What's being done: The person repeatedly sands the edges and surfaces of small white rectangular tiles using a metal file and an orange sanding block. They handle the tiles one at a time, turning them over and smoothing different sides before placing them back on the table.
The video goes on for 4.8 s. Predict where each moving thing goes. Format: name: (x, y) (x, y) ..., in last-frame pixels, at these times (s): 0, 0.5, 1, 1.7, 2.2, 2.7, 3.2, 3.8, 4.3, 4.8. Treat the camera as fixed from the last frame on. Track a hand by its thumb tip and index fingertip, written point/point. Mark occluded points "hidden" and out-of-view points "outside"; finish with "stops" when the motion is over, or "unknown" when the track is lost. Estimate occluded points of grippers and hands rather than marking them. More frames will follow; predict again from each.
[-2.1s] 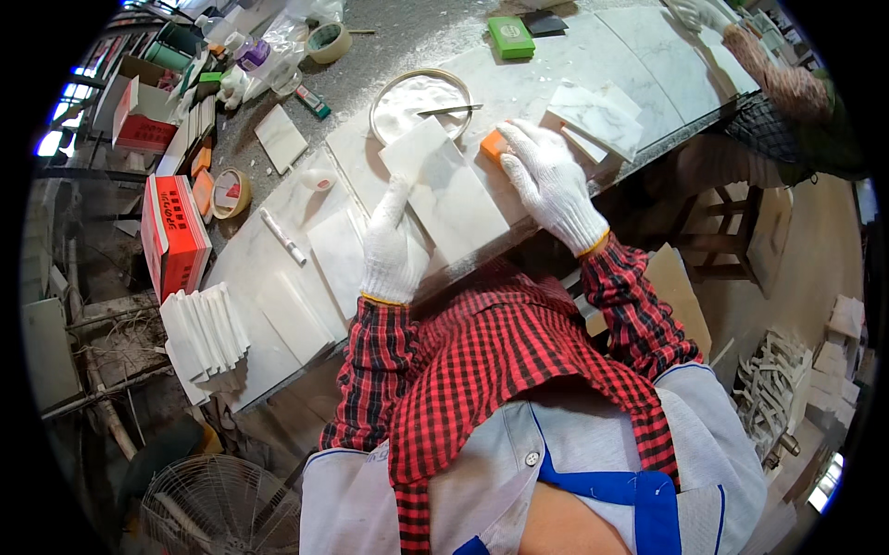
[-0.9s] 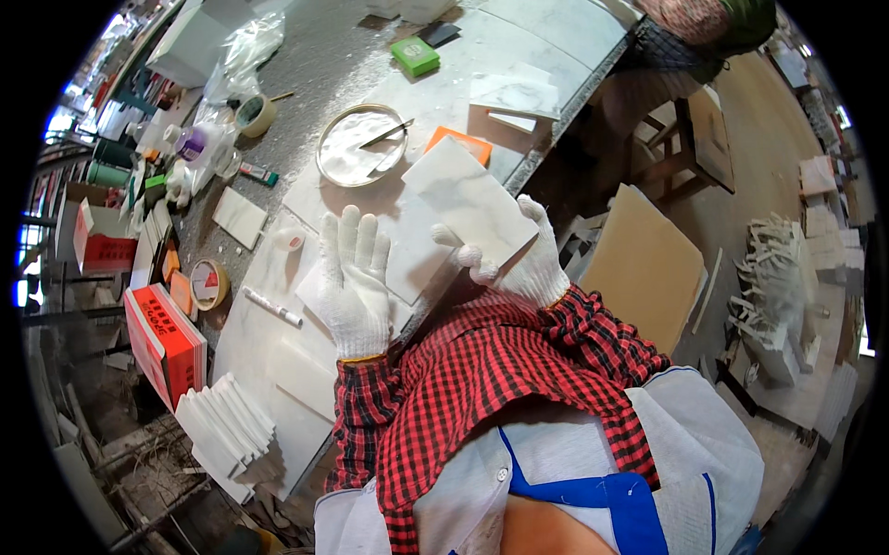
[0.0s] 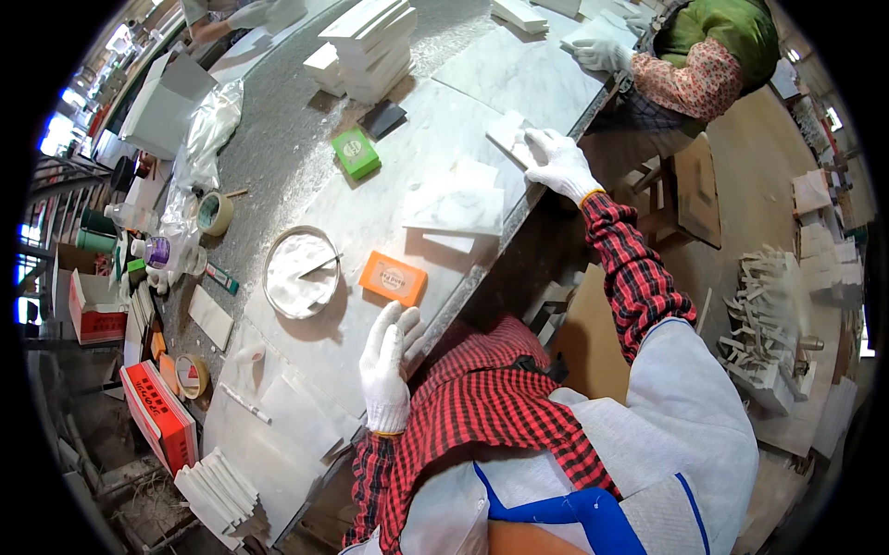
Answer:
white marble tile: (515, 140) (515, 114) (522, 125) (543, 123) (514, 109) (519, 114) stops
grey-veined white marble tile: (453, 210) (453, 210) (453, 210) (453, 210) (453, 210) (441, 212) (398, 265) (363, 278) (345, 350) (335, 352)
left hand: (391, 326)/(392, 305) (419, 309)/(415, 293) (421, 307)/(417, 295) (431, 296)/(427, 290) (432, 306)/(430, 297) (420, 304)/(421, 288) (370, 271)/(387, 247) (307, 293)/(326, 262) (339, 367)/(320, 331) (322, 366)/(300, 342)
right hand: (532, 170)/(531, 135) (514, 162)/(514, 137) (462, 132)/(468, 113) (489, 159)/(489, 133) (508, 129)/(512, 95) (466, 251)/(455, 203) (441, 304)/(430, 235) (422, 275)/(408, 258) (371, 282)/(355, 245) (346, 266)/(326, 252)

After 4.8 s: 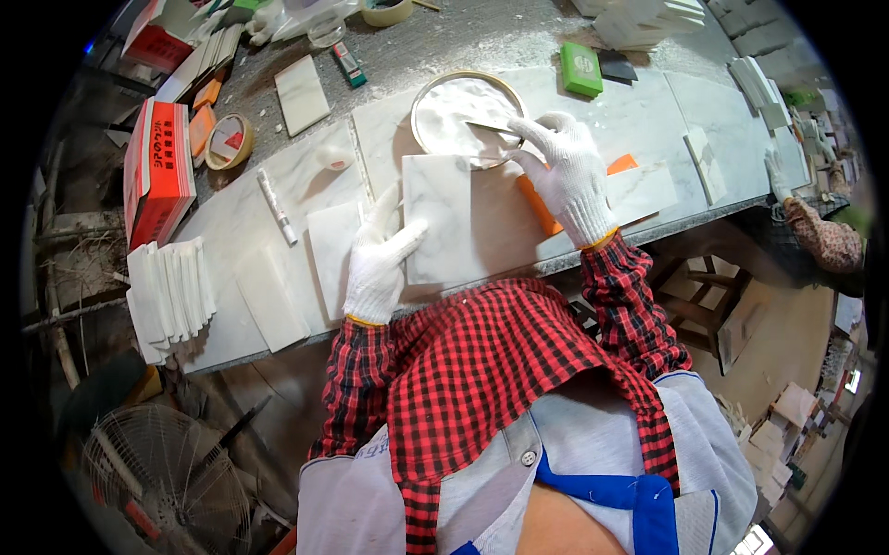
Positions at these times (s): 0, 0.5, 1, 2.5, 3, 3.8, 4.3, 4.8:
grey-veined white marble tile: (438, 219) (420, 203) (426, 200) (444, 190) (446, 189) (453, 205) (448, 192) (437, 181)
flat metal blade: (492, 128) (492, 125) (506, 112) (482, 140) (472, 145) (463, 161) (484, 120) (496, 102)
left hand: (422, 225)/(401, 184) (398, 203)/(390, 172) (403, 197)/(401, 169) (420, 184)/(412, 157) (422, 184)/(413, 157) (431, 196)/(423, 168) (427, 182)/(423, 158) (416, 174)/(411, 151)
right hand: (520, 152)/(516, 124) (526, 144)/(524, 119) (539, 121)/(537, 119) (517, 140)/(509, 135) (511, 143)/(502, 135) (495, 137)/(489, 135) (507, 93)/(503, 93) (510, 83)/(503, 80)

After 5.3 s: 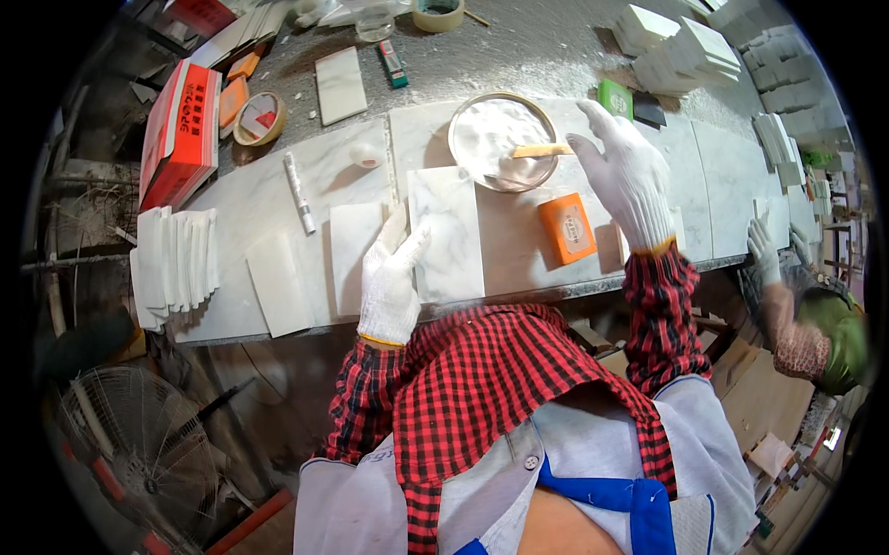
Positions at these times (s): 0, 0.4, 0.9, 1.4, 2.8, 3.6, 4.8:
grey-veined white marble tile: (446, 233) (362, 273) (388, 260) (475, 264) (482, 266) (483, 264) (439, 227)
small translucent glue bottle: (365, 154) (365, 154) (454, 236) (531, 263) (527, 271) (533, 273) (605, 141)
left hand: (423, 229)/(418, 200) (338, 279)/(330, 243) (366, 260)/(363, 223) (456, 256)/(450, 219) (462, 257)/(454, 222) (464, 256)/(461, 220) (420, 231)/(421, 203)
right hand: (575, 138)/(578, 108) (382, 166)/(397, 129) (463, 243)/(459, 224) (541, 257)/(532, 254) (534, 257)/(528, 262) (536, 261)/(527, 265) (592, 145)/(598, 131)

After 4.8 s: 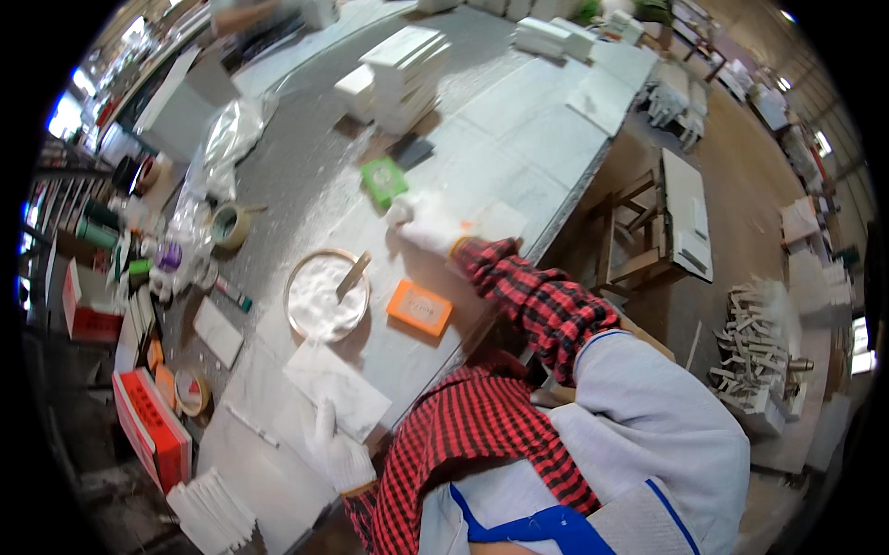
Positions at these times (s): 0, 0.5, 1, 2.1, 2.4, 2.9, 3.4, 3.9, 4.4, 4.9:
grey-veined white marble tile: (336, 388) (330, 377) (319, 362) (300, 340) (304, 343) (314, 368) (390, 401) (392, 399) (390, 390) (391, 390)
flat metal blade: hidden hidden (344, 280) (347, 276) (314, 281) (383, 308) (399, 356) (404, 357) (397, 335) (390, 350)
left hand: (324, 402)/(315, 381) (316, 387)/(298, 363) (307, 371)/(285, 349) (287, 345)/(259, 317) (290, 345)/(262, 320) (313, 380)/(280, 348) (376, 410)/(353, 392) (398, 402)/(345, 378) (393, 400)/(341, 378) (397, 400)/(352, 381)
right hand: (395, 226)/(392, 211) (380, 303)/(371, 277) (359, 262)/(363, 277) (352, 255)/(362, 270) (330, 258)/(332, 275) (409, 300)/(401, 290) (427, 352)/(419, 337) (427, 365)/(423, 356) (417, 342)/(411, 329) (412, 362)/(395, 343)

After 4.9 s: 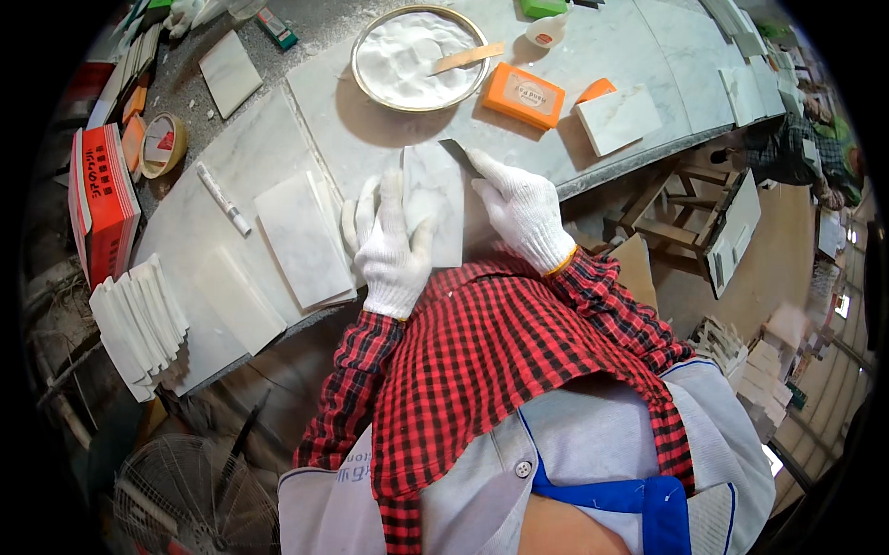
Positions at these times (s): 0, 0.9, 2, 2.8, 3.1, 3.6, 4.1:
flat metal blade: (460, 157) (425, 167) (495, 146) (460, 149) (460, 157) (426, 179) (458, 146)
left hand: (431, 221)/(392, 173) (431, 220)/(391, 174) (478, 246)/(480, 196) (465, 227)/(404, 169) (463, 229)/(404, 183) (471, 231)/(403, 182) (393, 194)/(357, 151)
right hand: (478, 183)/(472, 152) (463, 191)/(442, 156) (512, 173)/(507, 140) (485, 175)/(475, 140) (483, 179)/(471, 147) (462, 191)/(440, 170) (488, 191)/(467, 128)

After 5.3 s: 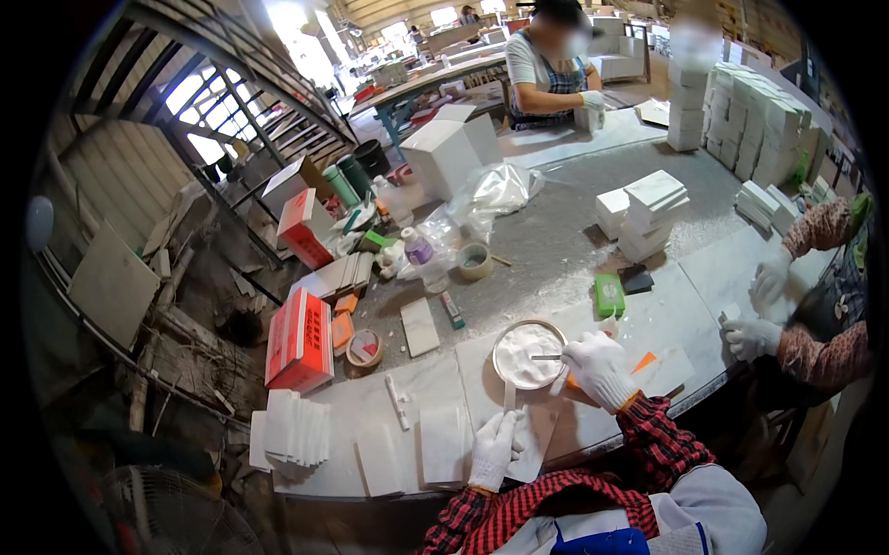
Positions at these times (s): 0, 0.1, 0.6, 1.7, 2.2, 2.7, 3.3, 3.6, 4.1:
flat metal blade: (549, 357) (542, 362) (544, 381) (571, 366) (575, 377) (561, 380) (579, 367) (542, 388) (580, 376)
flat metal blade: (510, 398) (517, 395) (534, 404) (552, 380) (545, 388) (547, 398) (564, 385) (567, 384) (553, 381)
left hand: (510, 414)/(522, 417) (516, 411)/(527, 417) (532, 406)/(537, 411) (546, 403)/(550, 404) (523, 405)/(529, 378) (527, 417)/(536, 390) (533, 412)/(547, 389) (536, 410)/(547, 391) (535, 411)/(532, 393)
right hand: (568, 360)/(569, 356) (566, 363)/(564, 363) (553, 388)/(550, 383) (587, 374)/(583, 370) (596, 391)/(588, 398) (574, 401)/(569, 407) (580, 395)/(574, 404) (568, 403)/(562, 408) (592, 395)/(586, 404)

